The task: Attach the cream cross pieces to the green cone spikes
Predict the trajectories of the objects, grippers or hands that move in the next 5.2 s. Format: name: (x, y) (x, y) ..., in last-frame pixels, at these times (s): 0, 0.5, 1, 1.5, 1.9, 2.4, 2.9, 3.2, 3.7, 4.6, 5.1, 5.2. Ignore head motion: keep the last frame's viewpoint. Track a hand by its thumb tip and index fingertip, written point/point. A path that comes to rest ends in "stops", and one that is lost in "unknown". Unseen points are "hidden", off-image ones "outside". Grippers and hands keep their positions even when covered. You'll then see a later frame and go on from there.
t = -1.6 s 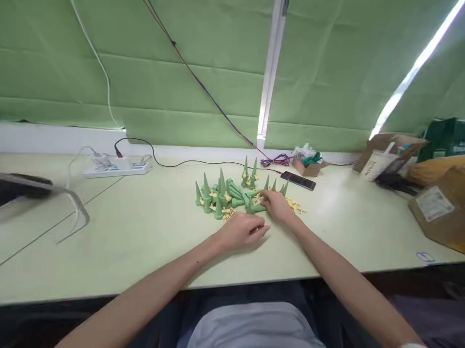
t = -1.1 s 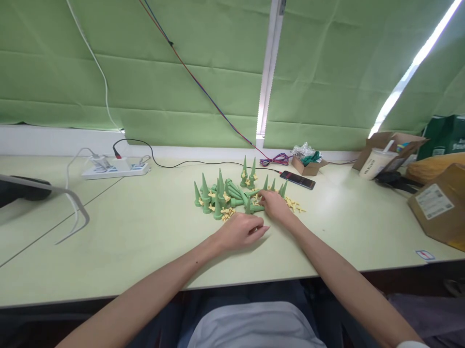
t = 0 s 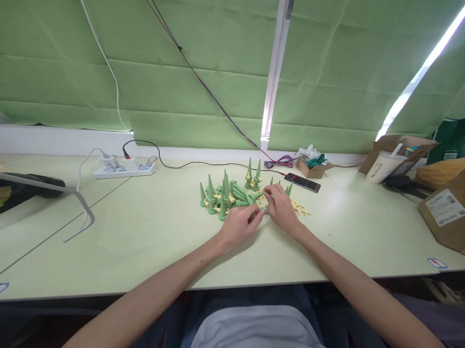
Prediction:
cream cross piece: (264, 193) (260, 204) (261, 204) (258, 205) (260, 206) (261, 206) (264, 207) (263, 205) (261, 205) (266, 202) stops
left hand: (262, 212)/(256, 222) (259, 207)/(255, 215) (257, 206)/(255, 216) (254, 203)/(252, 213) (256, 206)/(251, 217) (256, 206)/(252, 217) (259, 208)/(256, 216) (257, 207)/(254, 216) (258, 208)/(255, 217) (257, 211)/(251, 216) (256, 203)/(246, 214) (256, 202)/(245, 213)
right hand: (268, 193)/(262, 195) (266, 209)/(258, 207) (267, 207)/(260, 206) (262, 211)/(258, 207) (263, 209)/(261, 213) (265, 208)/(265, 216) (268, 204)/(269, 215) (266, 205)/(266, 213) (264, 207)/(265, 216) (268, 202)/(269, 210) stops

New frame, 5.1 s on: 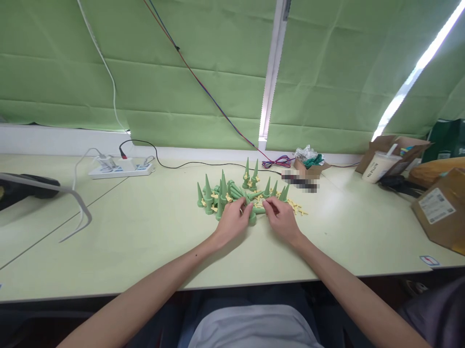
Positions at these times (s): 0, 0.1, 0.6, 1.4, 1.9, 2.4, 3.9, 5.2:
green cone spike: (252, 214) (252, 214) (253, 212) (255, 211) (255, 210) (256, 209) (260, 212) (263, 200)
left hand: (253, 203)/(244, 214) (253, 202)/(242, 213) (253, 201)/(244, 213) (255, 202)/(244, 213) (257, 208)/(254, 214) (258, 213)/(261, 207) (260, 208)/(255, 216) (257, 204)/(254, 217)

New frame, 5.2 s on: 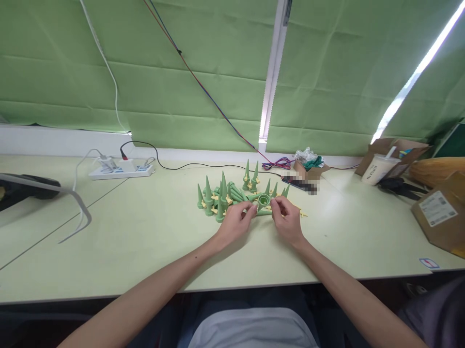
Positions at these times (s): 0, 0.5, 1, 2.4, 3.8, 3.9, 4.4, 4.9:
green cone spike: (263, 202) (258, 209) (258, 205) (258, 207) (260, 213) (260, 213) (259, 211) (259, 209)
left hand: (258, 206)/(254, 219) (255, 199)/(255, 223) (261, 210)/(259, 217) (257, 212)/(261, 210) (261, 209)/(255, 217) (262, 210)/(254, 217) (262, 214)/(256, 208) (257, 215)/(259, 207)

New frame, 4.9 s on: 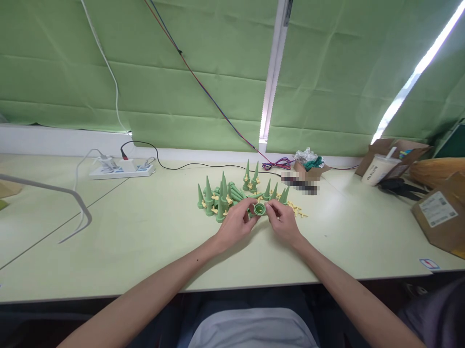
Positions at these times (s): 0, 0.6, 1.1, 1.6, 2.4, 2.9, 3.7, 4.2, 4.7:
left hand: (257, 215)/(259, 207) (254, 201)/(254, 220) (258, 205)/(256, 218) (260, 210)/(260, 210) (258, 213)/(262, 210) (257, 204)/(254, 221) (263, 212)/(257, 218) (264, 215)/(256, 212) (260, 215)/(258, 206)

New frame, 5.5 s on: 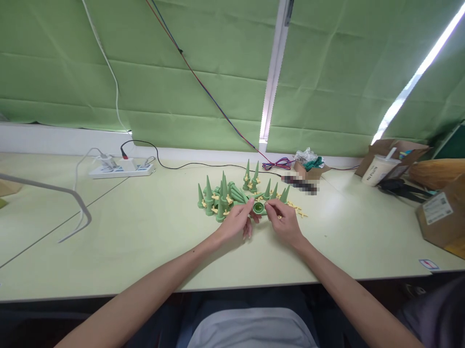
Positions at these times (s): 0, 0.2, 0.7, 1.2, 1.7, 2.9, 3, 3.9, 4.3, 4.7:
left hand: (255, 198)/(258, 222) (256, 199)/(258, 222) (262, 212)/(260, 220) (264, 215)/(264, 213) (262, 214)/(261, 211) (257, 210)/(257, 205) (256, 205)/(253, 209) (263, 211)/(255, 216) (263, 213)/(256, 209) (263, 216)/(258, 208)

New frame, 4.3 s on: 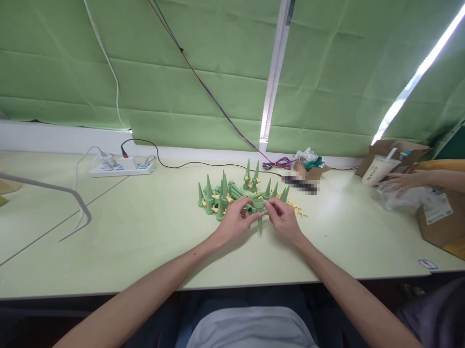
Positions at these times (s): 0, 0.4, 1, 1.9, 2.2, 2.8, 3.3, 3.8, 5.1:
left hand: (263, 213)/(256, 208) (263, 216)/(258, 208) (255, 217)/(257, 210) (261, 205)/(258, 214) (262, 207)/(258, 211) (259, 212)/(258, 209) (259, 208)/(256, 206) (260, 202)/(257, 224) (265, 215)/(258, 212)

